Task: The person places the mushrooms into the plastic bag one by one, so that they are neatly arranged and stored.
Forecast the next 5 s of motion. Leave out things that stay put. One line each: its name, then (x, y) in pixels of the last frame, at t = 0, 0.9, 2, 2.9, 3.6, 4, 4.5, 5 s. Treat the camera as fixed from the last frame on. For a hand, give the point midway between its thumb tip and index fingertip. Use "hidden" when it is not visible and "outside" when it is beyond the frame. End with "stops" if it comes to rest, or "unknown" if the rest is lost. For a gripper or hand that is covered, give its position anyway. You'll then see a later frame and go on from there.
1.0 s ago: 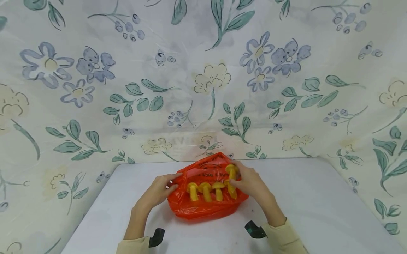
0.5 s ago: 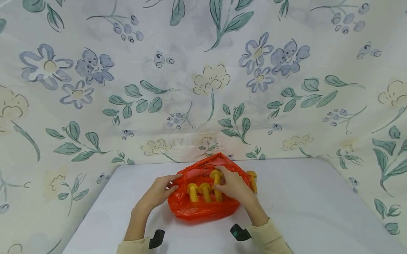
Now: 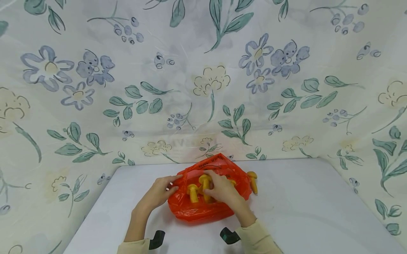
yellow mushroom: (205, 186) (194, 189) (195, 193) stops
right hand: (193, 180) (183, 184) (185, 187) (210, 178) (229, 175) (238, 173) (242, 176) (243, 177)

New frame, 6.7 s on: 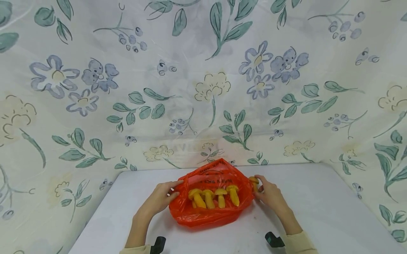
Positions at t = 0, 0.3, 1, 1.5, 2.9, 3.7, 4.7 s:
yellow mushroom: (255, 186) (255, 186) (255, 186) (256, 186) (257, 184) (258, 180) (258, 176)
right hand: (244, 184) (244, 184) (244, 184) (245, 184) (246, 184) (248, 179) (246, 175)

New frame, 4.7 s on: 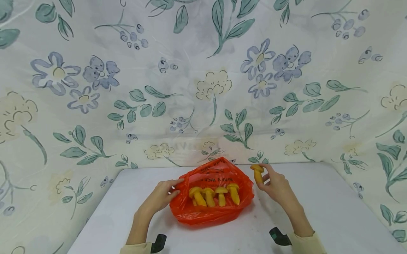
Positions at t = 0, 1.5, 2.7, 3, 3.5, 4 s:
yellow mushroom: (258, 174) (244, 176) (219, 189) (217, 191) (215, 193) (212, 196)
right hand: (247, 173) (233, 175) (209, 188) (207, 190) stops

